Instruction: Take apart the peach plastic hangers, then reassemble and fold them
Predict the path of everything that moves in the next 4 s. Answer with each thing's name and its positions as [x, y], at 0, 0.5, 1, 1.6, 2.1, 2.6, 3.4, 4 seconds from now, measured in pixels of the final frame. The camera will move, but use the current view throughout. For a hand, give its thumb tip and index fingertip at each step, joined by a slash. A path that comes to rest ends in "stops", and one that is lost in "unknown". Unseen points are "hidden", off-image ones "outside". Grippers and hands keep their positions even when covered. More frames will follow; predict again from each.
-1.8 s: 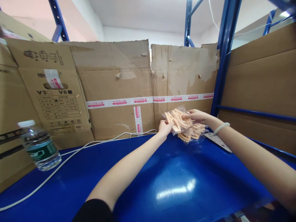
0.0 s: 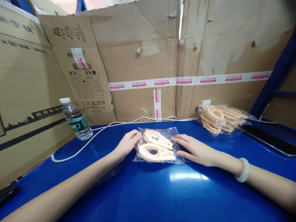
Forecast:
clear plastic bag: [158, 146] [170, 131] [169, 125] [157, 120] [147, 119] [120, 116] [114, 131] [113, 131]
peach folding hanger: hidden hidden hidden hidden [154, 141] [150, 145] [150, 145] [147, 141]
peach folding hanger: hidden hidden hidden hidden [159, 127] [154, 134] [154, 134] [153, 132]
left hand: [142, 134]/[140, 140] [166, 109]/[164, 114] [166, 102]/[165, 105] [159, 102]/[154, 102] [150, 101]/[147, 103] [110, 102]/[106, 100] [118, 136]/[123, 130] [168, 162]/[179, 150]
right hand: [177, 152]/[170, 140] [182, 137]/[174, 137] [180, 138]/[175, 135] [178, 140]/[175, 133] [178, 140]/[176, 132] [178, 140]/[177, 132] [178, 140]/[177, 132] [179, 146]/[185, 142]

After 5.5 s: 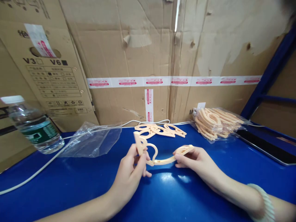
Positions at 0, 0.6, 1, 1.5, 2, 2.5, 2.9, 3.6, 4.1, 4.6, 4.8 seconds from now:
peach folding hanger: [155, 157] [151, 162] [168, 168] [167, 180] [166, 184] [141, 171] [148, 166] [155, 166] [159, 167] [160, 166] [148, 161]
peach hanger end piece: hidden hidden hidden hidden hidden [189, 132] [179, 150] [175, 147] stops
left hand: [149, 153]/[149, 155] [141, 142]/[142, 153] [164, 168]/[160, 171] [164, 168]/[164, 179] [163, 169]/[157, 182] [158, 150]/[160, 156] [149, 149]/[152, 145] [152, 142]/[158, 148] [159, 152]/[162, 164] [156, 150]/[155, 162] [150, 145]/[149, 157]
right hand: [173, 156]/[173, 156] [179, 146]/[180, 148] [174, 158]/[176, 158] [175, 169]/[166, 173] [179, 181]/[168, 179] [184, 141]/[181, 144] [182, 149]/[176, 141] [168, 178]/[163, 184] [174, 174]/[165, 173] [175, 170]/[173, 181] [178, 166]/[176, 173]

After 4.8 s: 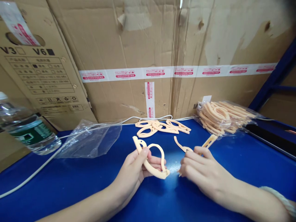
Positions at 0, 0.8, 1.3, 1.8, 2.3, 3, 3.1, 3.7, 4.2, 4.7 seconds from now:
peach folding hanger: [151, 160] [151, 159] [151, 160] [156, 164] [157, 174] [165, 167] [164, 170] [171, 176] [170, 180] [148, 179]
peach hanger end piece: [182, 147] [190, 150] [192, 147] [188, 144] stops
peach hanger arm: [201, 151] [182, 153] stops
left hand: [153, 145]/[152, 158] [155, 147]/[152, 156] [157, 147]/[153, 157] [161, 161]/[160, 158] [160, 159]/[160, 156] [156, 162]/[164, 152] [159, 167]/[168, 156] [159, 177]/[160, 184] [168, 180]/[160, 189] [152, 150]/[156, 161]
right hand: [186, 168]/[183, 175] [195, 167]/[181, 155] [190, 164]/[181, 152] [191, 174]/[174, 164] [189, 188]/[172, 175] [182, 161]/[180, 155] [182, 165]/[178, 161] [175, 180]/[177, 194] [175, 184]/[193, 202] [189, 164]/[187, 168]

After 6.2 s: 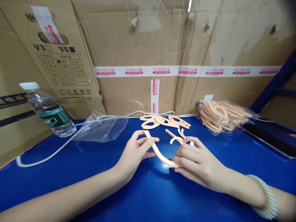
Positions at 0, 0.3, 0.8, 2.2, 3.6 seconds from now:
peach folding hanger: [159, 154] [158, 145] [155, 160] [157, 155] [150, 141]
peach hanger hook: hidden hidden hidden [153, 139] [165, 142]
left hand: [155, 136]/[150, 134] [167, 167]/[175, 161] [169, 169]/[167, 175] [171, 179]/[164, 179] [159, 156]/[161, 157]
right hand: [177, 166]/[173, 163] [176, 172]/[175, 164] [174, 180]/[172, 169] [174, 160]/[161, 152] [182, 152]/[178, 156]

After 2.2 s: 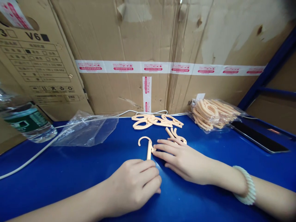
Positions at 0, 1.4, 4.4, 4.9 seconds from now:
peach folding hanger: [149, 159] [142, 143] [141, 149] [141, 149]
peach hanger hook: [145, 141] [157, 144] stops
left hand: [163, 186]/[156, 186] [151, 160]/[153, 161] unknown
right hand: [167, 163]/[153, 155] [175, 154]/[171, 158] [191, 124]/[188, 127] [183, 122]/[182, 119]

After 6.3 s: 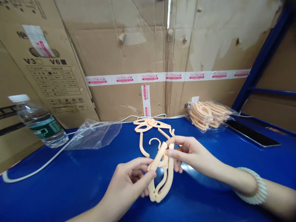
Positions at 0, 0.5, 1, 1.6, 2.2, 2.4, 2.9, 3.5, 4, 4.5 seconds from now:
peach folding hanger: [162, 173] [152, 160] [157, 158] [153, 177] [162, 186] [163, 187] [149, 194] [145, 172] stops
peach hanger end piece: hidden hidden hidden hidden hidden hidden [200, 203] [184, 135] [183, 136] [181, 137]
left hand: [157, 171]/[156, 165] [140, 151]/[141, 153] [153, 164]/[151, 169] [159, 170]/[159, 172] [158, 173]/[154, 190] [158, 173]/[156, 189] [158, 165]/[154, 183] [148, 152]/[150, 145] [146, 150]/[148, 141] [143, 144]/[147, 142]
right hand: [164, 152]/[165, 152] [168, 144]/[174, 149] [167, 146]/[169, 146] [159, 164]/[160, 166] [169, 177]/[167, 181] [170, 179]/[170, 183] [175, 174]/[170, 179] [187, 136]/[180, 130] [187, 134]/[180, 128] [162, 185]/[153, 179]

